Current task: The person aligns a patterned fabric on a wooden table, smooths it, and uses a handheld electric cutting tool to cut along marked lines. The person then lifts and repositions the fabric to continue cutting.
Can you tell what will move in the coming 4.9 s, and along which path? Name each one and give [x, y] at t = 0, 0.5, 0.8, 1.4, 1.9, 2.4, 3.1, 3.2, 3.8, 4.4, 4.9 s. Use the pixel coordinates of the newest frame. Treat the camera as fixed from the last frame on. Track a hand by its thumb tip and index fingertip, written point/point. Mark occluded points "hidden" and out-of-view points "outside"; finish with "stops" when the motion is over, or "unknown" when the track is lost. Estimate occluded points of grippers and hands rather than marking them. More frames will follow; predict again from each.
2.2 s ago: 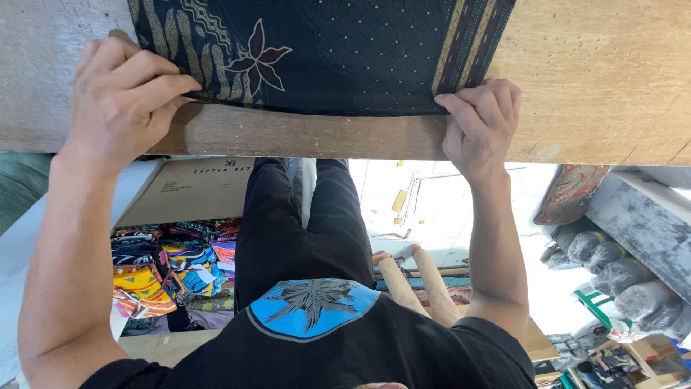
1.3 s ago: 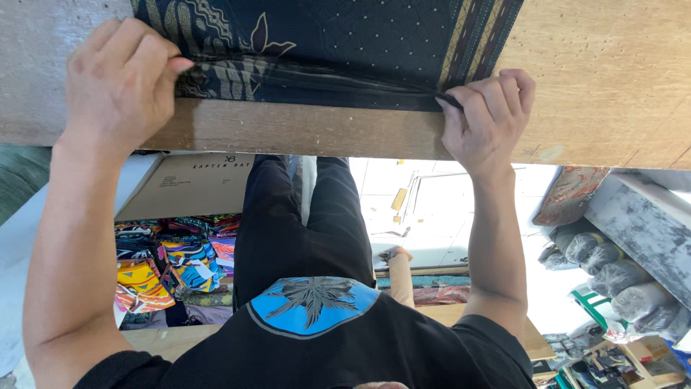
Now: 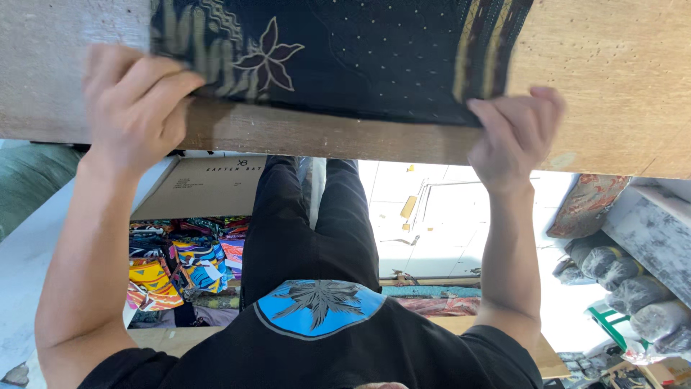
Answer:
dark patterned batik fabric: [340, 56] [340, 55] [342, 50] [339, 51] [340, 51] [340, 50] [335, 50] [344, 55] [339, 42] [346, 40] [338, 45]
left hand: [184, 92]/[197, 83] [193, 95]/[196, 82] [202, 82]/[190, 78] [193, 89]/[206, 82] [192, 80]/[188, 80] [174, 81]/[185, 72] [173, 81]/[188, 73] [182, 84]/[196, 75] [187, 92]/[200, 79] [195, 86]/[203, 76] [199, 80]/[189, 77]
right hand: [483, 107]/[471, 104] [470, 105]/[459, 101] [461, 113]/[462, 103] [472, 107]/[465, 98] [472, 101]/[467, 97] [500, 98]/[488, 97] [498, 91]/[488, 88] [497, 95]/[484, 90] [470, 90]/[461, 87] [474, 91]/[461, 88] [469, 98]/[461, 91]

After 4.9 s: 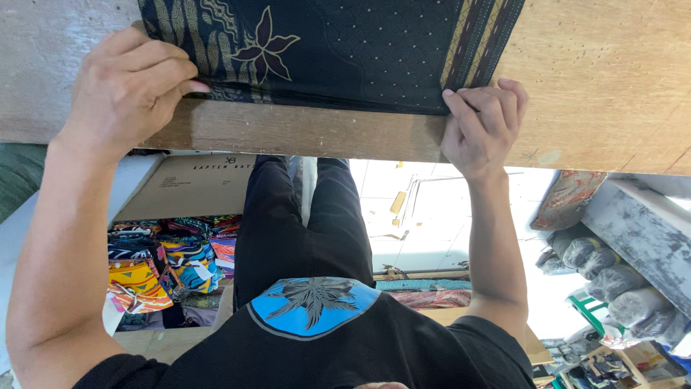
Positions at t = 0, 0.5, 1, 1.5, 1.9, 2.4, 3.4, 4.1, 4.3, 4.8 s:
dark patterned batik fabric: [329, 52] [326, 55] [330, 60] [333, 52] [334, 51] [335, 53] [341, 29] [342, 48] [339, 54] [330, 58]
left hand: [193, 83]/[183, 81] [190, 84]/[192, 77] [185, 95]/[190, 80] [192, 77]/[177, 79] [197, 87]/[193, 76] [198, 93]/[189, 83] [186, 92]/[202, 79] [198, 95]/[196, 84] [201, 84]/[190, 84] [196, 98]/[201, 89]
right hand: [454, 103]/[447, 96] [449, 87]/[452, 86] [459, 96]/[449, 94] [441, 105]/[448, 96] [448, 88]/[453, 89] [456, 98]/[445, 98] [462, 87]/[450, 87] [466, 101]/[453, 97] [449, 112]/[450, 104] [466, 100]/[459, 100]

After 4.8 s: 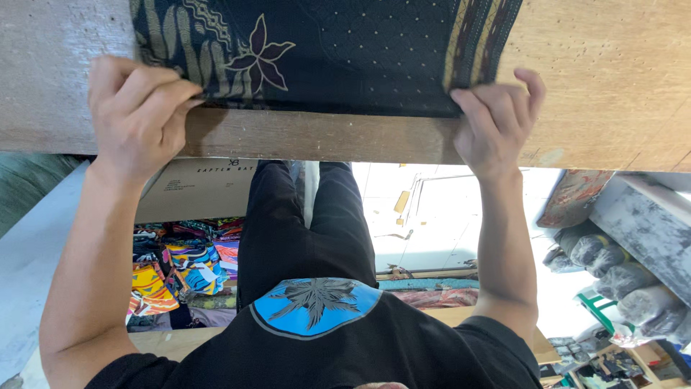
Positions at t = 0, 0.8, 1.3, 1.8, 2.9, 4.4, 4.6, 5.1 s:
dark patterned batik fabric: [324, 54] [329, 58] [326, 58] [329, 43] [340, 40] [325, 57] [327, 52] [325, 57]
left hand: [190, 98]/[194, 89] [206, 105]/[191, 90] [200, 85]/[186, 87] [174, 94]/[180, 85] [204, 69]/[186, 71] [202, 97]/[205, 92] [196, 106]/[200, 91] [196, 76]/[184, 82]
right hand: [466, 94]/[458, 94] [462, 95]/[447, 97] [434, 111]/[446, 101] [472, 99]/[459, 91] [431, 101]/[454, 90] [460, 98]/[454, 97] [459, 104]/[449, 100] [427, 117]/[447, 103]

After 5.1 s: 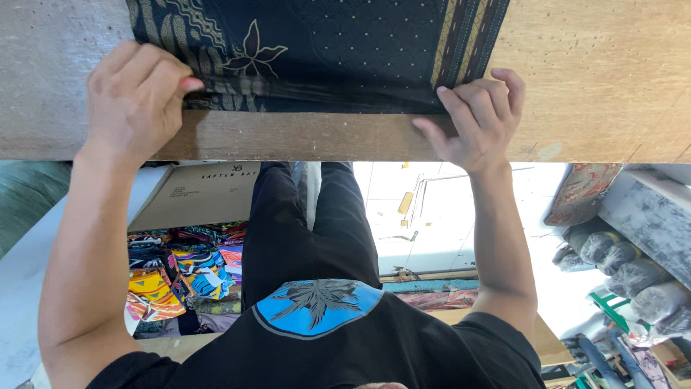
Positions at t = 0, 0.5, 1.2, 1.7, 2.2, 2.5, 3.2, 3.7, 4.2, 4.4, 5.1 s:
dark patterned batik fabric: [317, 54] [316, 59] [313, 55] [324, 30] [329, 35] [328, 37] [319, 46] [323, 47] [315, 52] [313, 54] [315, 58]
left hand: [191, 78]/[179, 84] [196, 110]/[195, 94] [207, 89]/[183, 81] [189, 97]/[192, 84] [197, 93]/[188, 83] [194, 63]/[178, 66] [183, 103]/[196, 96] [188, 108]/[185, 88] [188, 83]/[172, 85] [198, 104]/[180, 89] [179, 104]/[181, 97]
right hand: [423, 111]/[443, 97] [449, 100]/[440, 100] [427, 90]/[444, 89] [455, 87]/[440, 85] [457, 82]/[443, 83] [431, 87]/[448, 86] [459, 98]/[448, 94] [463, 94]/[452, 95] [427, 108]/[450, 98] [435, 90]/[449, 89] [455, 101]/[446, 100]

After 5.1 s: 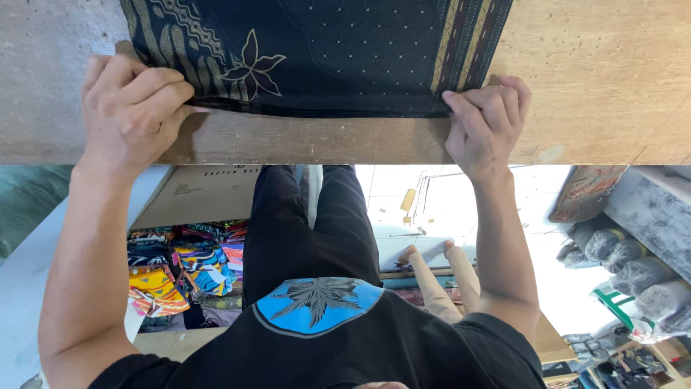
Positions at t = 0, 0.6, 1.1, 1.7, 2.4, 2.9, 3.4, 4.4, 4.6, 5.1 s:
dark patterned batik fabric: [317, 57] [312, 59] [312, 61] [311, 56] [306, 68] [313, 62] [317, 53] [307, 47] [303, 39] [299, 1]
left hand: [182, 103]/[184, 97] [205, 108]/[187, 90] [192, 116]/[186, 94] [181, 83]/[169, 88] [155, 116]/[171, 103] [183, 119]/[184, 101] [178, 85]/[168, 87] [187, 111]/[194, 102] [187, 120]/[199, 101] [184, 116]/[202, 101]
right hand: [459, 101]/[449, 100] [437, 94]/[451, 94] [454, 102]/[444, 102] [418, 117]/[446, 101] [465, 108]/[454, 107] [458, 104]/[443, 101] [435, 104]/[450, 98] [433, 109]/[423, 101] [424, 116]/[417, 105] [425, 110]/[413, 99]

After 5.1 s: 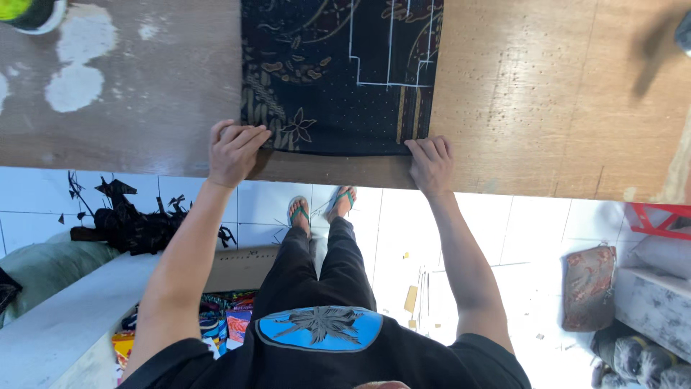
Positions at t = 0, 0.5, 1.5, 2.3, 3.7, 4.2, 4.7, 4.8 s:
dark patterned batik fabric: [339, 73] [316, 121] [278, 318] [246, 308] [117, 23] outside outside outside
left hand: [260, 134]/[274, 124] [238, 259]/[250, 249] [125, 253]/[142, 257] outside/[10, 196] outside unknown
right hand: [414, 147]/[406, 136] [358, 264]/[353, 257] [481, 321]/[468, 315] [571, 313]/[548, 299] unknown

